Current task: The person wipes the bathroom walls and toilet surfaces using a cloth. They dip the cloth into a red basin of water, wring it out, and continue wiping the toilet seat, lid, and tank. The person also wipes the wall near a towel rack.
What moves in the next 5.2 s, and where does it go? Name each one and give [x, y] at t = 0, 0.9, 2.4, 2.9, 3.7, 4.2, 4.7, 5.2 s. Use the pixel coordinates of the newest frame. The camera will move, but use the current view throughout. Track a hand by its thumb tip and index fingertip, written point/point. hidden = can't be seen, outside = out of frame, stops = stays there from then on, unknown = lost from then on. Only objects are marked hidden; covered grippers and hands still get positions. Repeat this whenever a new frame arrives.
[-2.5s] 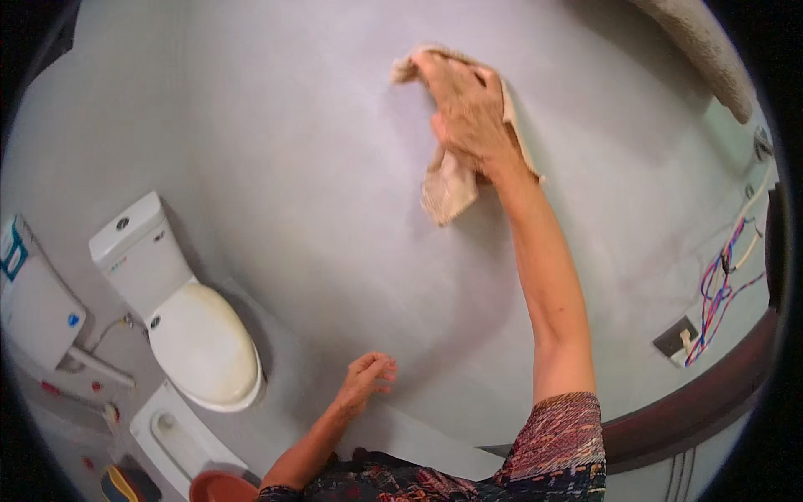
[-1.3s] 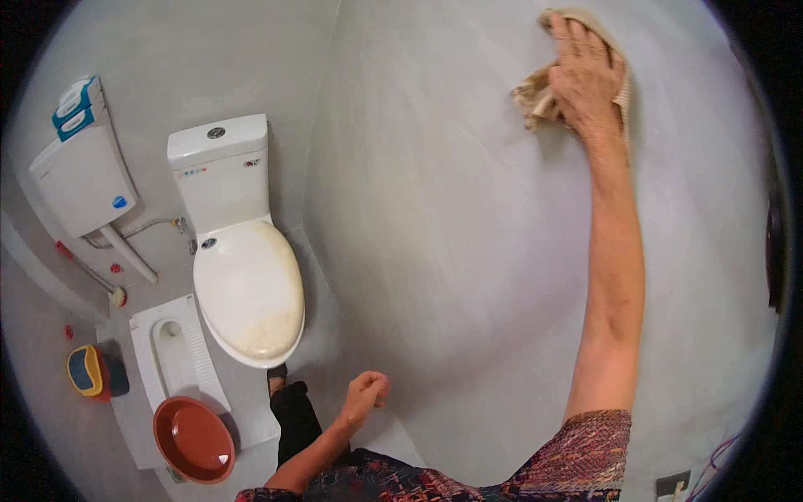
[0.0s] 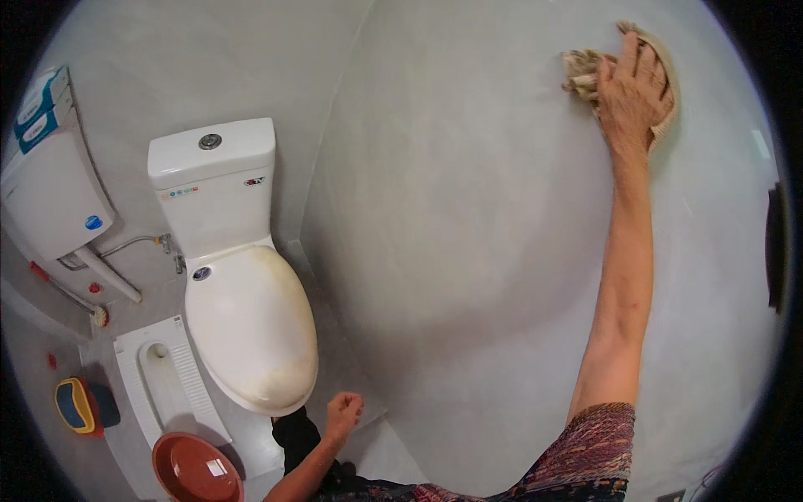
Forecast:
beige cloth: [621, 79] [464, 254] [470, 164] [426, 221] [452, 189] [395, 295] [385, 257] [390, 286]
left hand: [360, 399]/[361, 400] [334, 399]/[318, 380] [315, 386]/[281, 338] [313, 389]/[281, 340] [313, 389]/[280, 340] [311, 389]/[281, 342] [319, 391]/[291, 344] [321, 392]/[290, 342]
right hand: [606, 60]/[627, 35] [453, 262]/[446, 238] [463, 161]/[463, 134] [415, 221]/[410, 200] [442, 186]/[445, 164] [384, 305]/[375, 286] [375, 267]/[366, 245] [380, 301]/[371, 279]

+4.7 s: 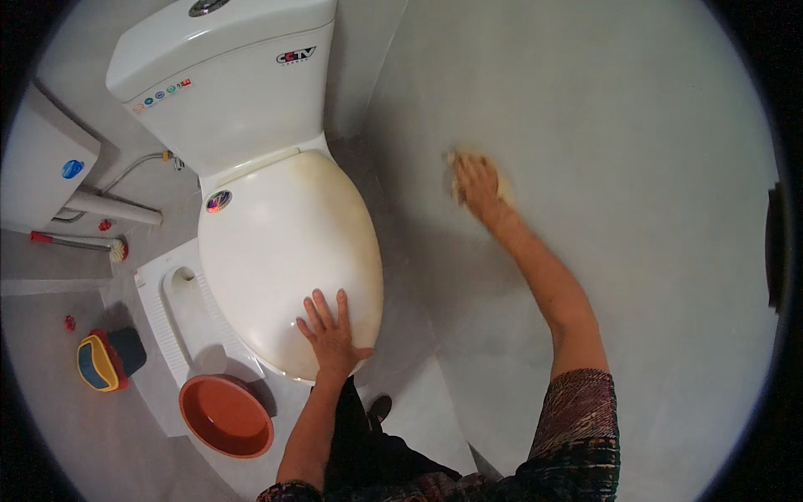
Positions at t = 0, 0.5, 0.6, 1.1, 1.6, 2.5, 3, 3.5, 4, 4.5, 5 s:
beige cloth: [478, 179] [477, 218] [463, 251] [470, 279] [443, 181] [444, 278] [431, 219] [481, 296] [465, 197] [507, 323] [501, 211]
right hand: [460, 189]/[454, 159] [459, 233]/[453, 205] [451, 278]/[441, 245] [467, 285]/[453, 268] [436, 191]/[424, 172] [446, 283]/[427, 271] [425, 233]/[414, 210] [477, 307]/[469, 288] [463, 207]/[455, 187] [500, 334]/[494, 316] [495, 224]/[489, 202]

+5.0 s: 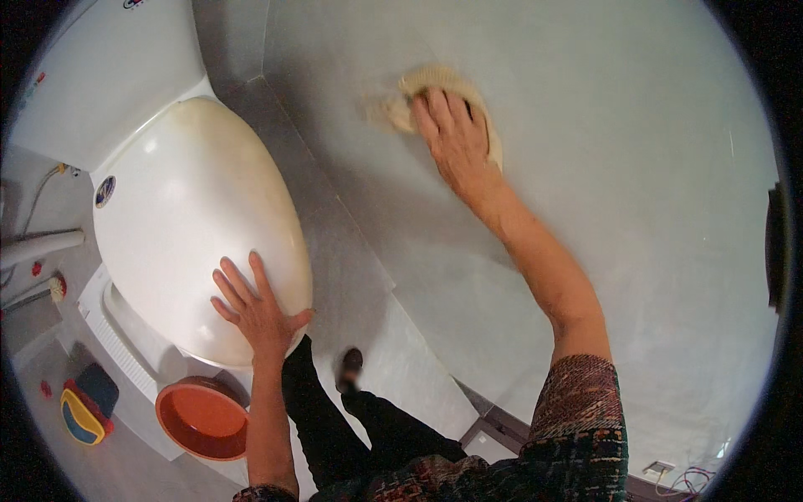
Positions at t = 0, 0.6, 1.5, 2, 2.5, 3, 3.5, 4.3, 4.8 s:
beige cloth: [439, 108] [488, 295] [400, 210] [433, 285] [490, 351] [543, 351] [549, 250] hidden hidden
left hand: [310, 316]/[251, 257] [302, 308]/[249, 250] [311, 313]/[255, 255] [302, 303]/[253, 254] [353, 363]/[338, 344] [522, 391]/[519, 363] [446, 262]/[435, 265] unknown
right hand: [433, 126]/[421, 97] [489, 308]/[472, 293] [389, 218]/[377, 201] [422, 291]/[414, 277] [487, 355]/[489, 348] [567, 355]/[542, 337] [621, 237]/[582, 208] unknown

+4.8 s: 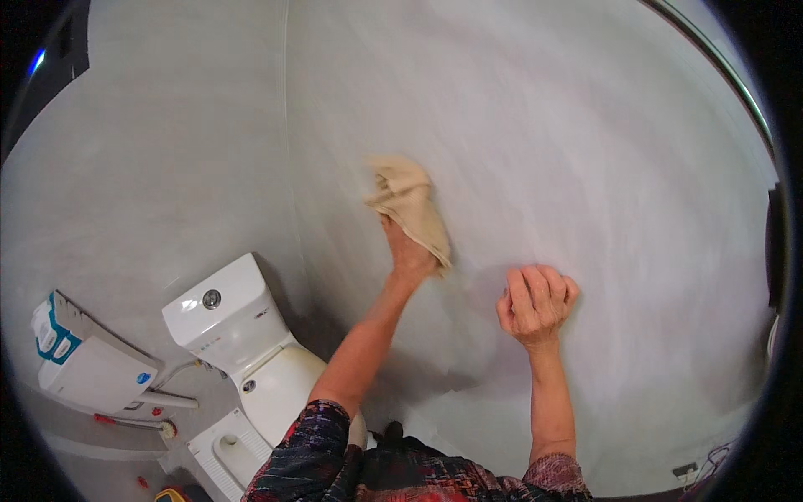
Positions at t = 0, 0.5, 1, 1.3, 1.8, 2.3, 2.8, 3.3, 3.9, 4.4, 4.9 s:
beige cloth: [409, 207] [500, 182] [422, 66] [588, 98] [470, 69] [350, 111] [382, 187] [341, 79] [323, 178] [346, 257] [356, 160]
left hand: [439, 225]/[417, 189] [539, 218]/[536, 175] [475, 83]/[463, 41] [629, 160]/[639, 119] [517, 111]/[519, 59] [380, 120]/[363, 97] [421, 197]/[405, 174] [372, 87]/[355, 55] [340, 189]/[325, 177] [363, 254]/[357, 253] [400, 165]/[370, 135]
right hand: [522, 289]/[516, 274] [514, 289]/[516, 279] [511, 296]/[514, 289] [512, 295]/[516, 289] [516, 296]/[517, 290] [513, 305]/[517, 299] [522, 304]/[524, 296] [518, 302]/[520, 292] [515, 294]/[524, 291] [490, 298]/[513, 288] [516, 298]/[519, 289]

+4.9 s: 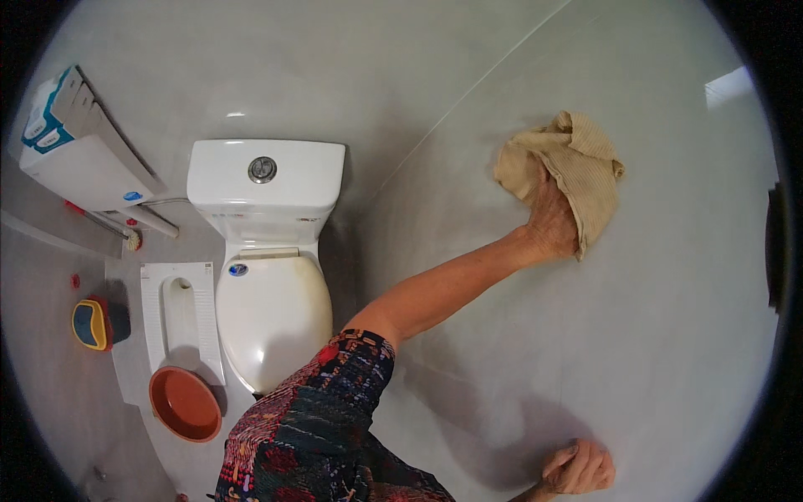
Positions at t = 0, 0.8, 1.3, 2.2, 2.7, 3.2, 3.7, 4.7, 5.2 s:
beige cloth: [562, 173] [418, 292] [435, 191] [517, 310] [536, 340] [550, 349] [558, 374] [650, 453] [521, 456]
left hand: [594, 223]/[601, 170] [430, 285]/[436, 296] [453, 207]/[445, 183] [537, 357]/[543, 320] [543, 371]/[558, 350] [546, 379]/[563, 357] [550, 407]/[574, 387] [350, 420]/[356, 406] [237, 443]/[241, 437]
right hand: [580, 448]/[586, 440] [582, 449]/[587, 445] [580, 451]/[589, 446] [484, 470]/[486, 465] [379, 488]/[372, 475] [373, 485]/[359, 475] [368, 495]/[361, 480] [654, 446]/[666, 452] [506, 433]/[505, 428]

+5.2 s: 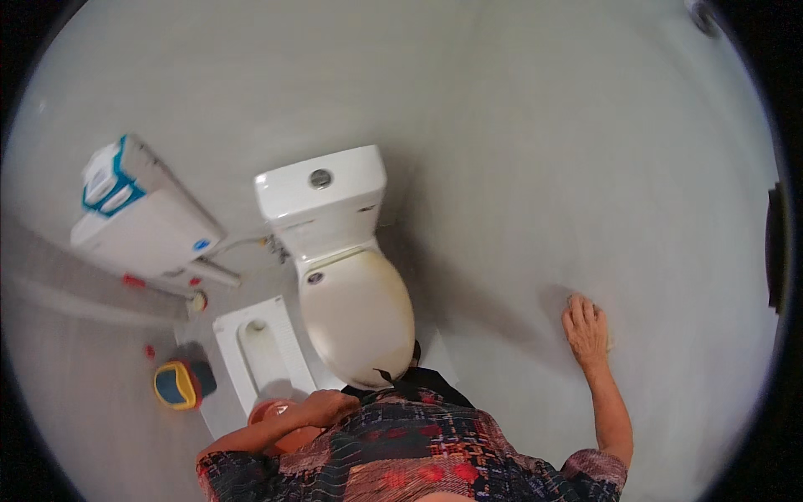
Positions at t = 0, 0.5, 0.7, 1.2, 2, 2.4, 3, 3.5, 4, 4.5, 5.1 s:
beige cloth: [595, 329] [555, 191] [546, 211] [511, 324] hidden hidden hidden hidden hidden hidden hidden
left hand: [352, 412]/[354, 409] [355, 442]/[359, 440] [361, 459]/[371, 440] [400, 462]/[393, 451] [323, 475]/[327, 465] [301, 486]/[309, 483] [294, 474]/[303, 477] [292, 488]/[308, 493] [291, 480]/[303, 485] [337, 429]/[337, 427] [324, 420]/[318, 416]
right hand: [574, 314]/[570, 307] [535, 177]/[530, 166] [521, 203]/[514, 192] [492, 331]/[494, 323] [405, 431]/[398, 424] [402, 431]/[394, 421] [390, 432]/[388, 421] [395, 434]/[388, 426] [398, 441]/[399, 426] [408, 431]/[406, 418] [407, 427]/[399, 418]

